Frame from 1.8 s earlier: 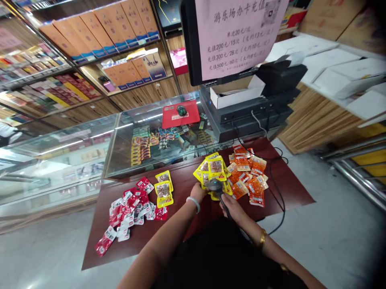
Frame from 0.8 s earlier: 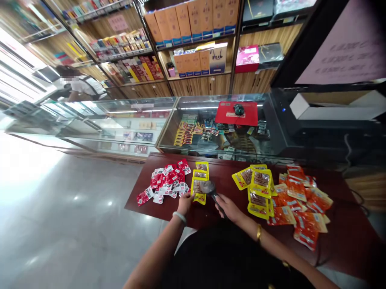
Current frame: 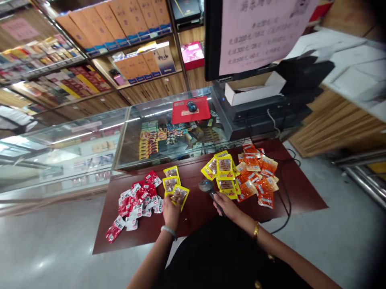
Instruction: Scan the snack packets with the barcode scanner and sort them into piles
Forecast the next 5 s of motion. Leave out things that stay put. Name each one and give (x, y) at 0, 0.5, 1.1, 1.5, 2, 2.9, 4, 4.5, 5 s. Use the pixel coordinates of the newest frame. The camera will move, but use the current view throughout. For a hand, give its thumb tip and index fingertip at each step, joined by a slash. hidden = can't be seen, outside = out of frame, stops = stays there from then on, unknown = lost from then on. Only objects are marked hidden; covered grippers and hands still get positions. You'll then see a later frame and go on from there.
handheld barcode scanner: (209, 190) (243, 187) (235, 184) (198, 197) (186, 205) (190, 201) (229, 194) (211, 192) (187, 196)
yellow snack packet: (224, 166) (225, 164) (215, 173) (186, 201) (176, 212) (175, 196) (172, 198) stops
yellow snack packet: hidden hidden hidden (220, 188) (220, 188) (220, 188) (221, 184) (197, 193) (170, 188)
left hand: (178, 199)/(174, 196) (225, 174)/(219, 169) (217, 180)/(214, 175) (188, 207)/(186, 201) (178, 215)/(175, 213) (189, 209)/(186, 197) (219, 192)/(213, 188) (196, 197)/(192, 196) (169, 192)/(167, 193)
right hand: (214, 194)/(214, 201) (248, 190)/(245, 197) (240, 189)/(239, 196) (202, 200)/(204, 205) (190, 208)/(190, 208) (193, 204)/(194, 204) (235, 198)/(235, 206) (215, 197)/(217, 204) (191, 201)/(193, 202)

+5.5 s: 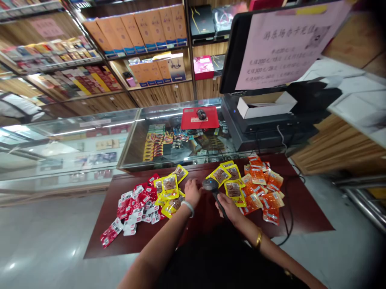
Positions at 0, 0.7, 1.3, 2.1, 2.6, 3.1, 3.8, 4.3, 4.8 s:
handheld barcode scanner: (213, 189) (224, 189) (185, 195) (202, 196) (237, 197) (250, 198) (205, 199) (187, 201) (185, 201)
yellow snack packet: (220, 175) (210, 185) (195, 184) (170, 182) stops
yellow snack packet: (234, 192) (234, 192) (234, 192) (234, 192) (235, 191) (236, 190) (191, 202) (180, 206) (170, 208)
left hand: (200, 187)/(197, 180) (208, 186)/(207, 186) unknown
right hand: (217, 194)/(217, 200) (229, 193)/(228, 201) (190, 198)/(191, 203) (207, 201)/(205, 203) (243, 203)/(241, 210) (256, 204)/(253, 212) (210, 204)/(208, 207) (192, 204)/(191, 205) (189, 205)/(188, 205)

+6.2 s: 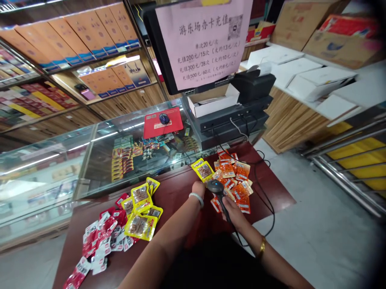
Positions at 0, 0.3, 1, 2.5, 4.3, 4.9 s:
handheld barcode scanner: (217, 191) (215, 192) (168, 212) (216, 186) (141, 221) (171, 213)
yellow snack packet: (205, 172) (194, 183) (158, 219) (145, 215) hidden hidden
yellow snack packet: hidden hidden (191, 180) (202, 168) (123, 220) (126, 214)
right hand: (223, 197)/(220, 202) (220, 197)/(219, 204) (172, 216)/(178, 221) (220, 192)/(219, 198) (143, 226)/(148, 226) (174, 219)/(178, 224)

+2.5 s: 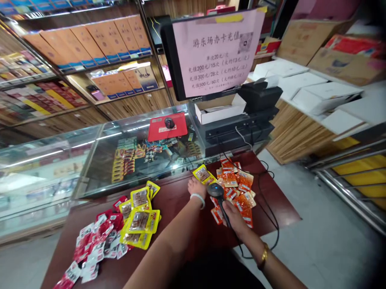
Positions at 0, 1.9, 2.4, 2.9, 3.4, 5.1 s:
handheld barcode scanner: (218, 195) (139, 228) (170, 221) (232, 217) (238, 212) (226, 198)
yellow snack packet: (204, 176) (133, 217) (134, 212) (161, 211) stops
orange snack packet: hidden hidden (214, 222) (225, 217) hidden (167, 199)
left hand: (208, 181)/(196, 179) (134, 227)/(127, 224) (144, 220)/(132, 210) (219, 217)/(214, 206) unknown
right hand: (222, 202)/(220, 209) (141, 233)/(145, 233) (173, 228)/(176, 233) (239, 224)/(234, 228) (245, 217)/(244, 225) (232, 202)/(230, 209)

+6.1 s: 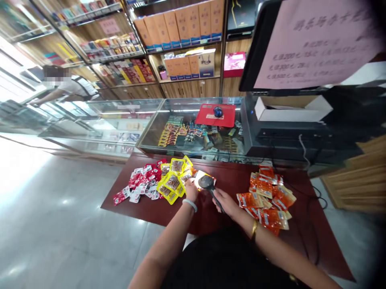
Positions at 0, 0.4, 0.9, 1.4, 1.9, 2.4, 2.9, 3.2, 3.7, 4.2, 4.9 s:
handheld barcode scanner: (209, 187) (214, 189) (261, 206) (250, 203) (217, 193) (242, 194) (281, 207) (282, 210) (232, 194) (223, 198) (272, 221)
orange snack packet: (204, 180) (193, 173) (199, 171) (199, 171) (199, 171) hidden hidden hidden hidden hidden hidden
orange snack packet: (246, 200) (246, 200) (255, 202) (224, 190) (201, 181) (204, 179) stops
orange snack packet: hidden hidden hidden hidden hidden hidden (256, 181) (256, 184) (213, 174) (194, 172) (197, 164)
left hand: (199, 178)/(198, 181) (185, 175)/(181, 173) (243, 200)/(243, 191) unknown
right hand: (214, 190)/(211, 195) (219, 193)/(216, 199) (268, 213)/(261, 220) (257, 209)/(252, 215) (222, 197)/(221, 203) (248, 201)/(244, 207) (289, 215)/(277, 220) (290, 218)/(280, 224) (238, 200)/(234, 207) (229, 206)/(225, 209) (280, 231)/(271, 236)

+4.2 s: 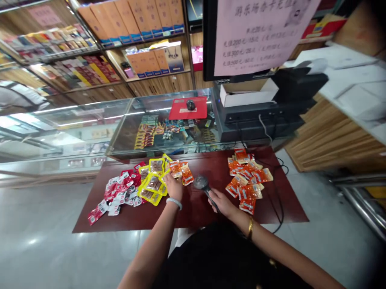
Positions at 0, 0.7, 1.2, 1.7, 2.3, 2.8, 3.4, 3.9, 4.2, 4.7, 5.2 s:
handheld barcode scanner: (204, 186) (248, 195) (222, 183) (200, 185) (252, 196) (253, 196) (210, 180) (209, 183) (239, 190) (257, 200) (240, 190)
orange snack packet: (176, 169) (177, 161) stops
orange snack packet: (234, 187) (240, 185) (212, 182) (197, 178) (181, 173) (181, 173) (181, 173) hidden hidden hidden hidden
orange snack packet: hidden hidden hidden (242, 195) (246, 190) (237, 184) (201, 181) (181, 173) stops
orange snack packet: hidden hidden hidden hidden hidden hidden (249, 198) (249, 198) (249, 198) (249, 196) (222, 184)
left hand: (181, 177)/(175, 171) (232, 190)/(230, 185) (208, 189)/(205, 186) unknown
right hand: (210, 192)/(208, 197) (254, 202)/(249, 208) (227, 189)/(226, 196) (205, 189)/(205, 195) (259, 203)/(253, 210) (258, 203)/(252, 209) (215, 184)/(215, 191) (214, 188)/(212, 194) (244, 196)/(240, 203) (263, 207)/(255, 211) (244, 196)/(241, 204)

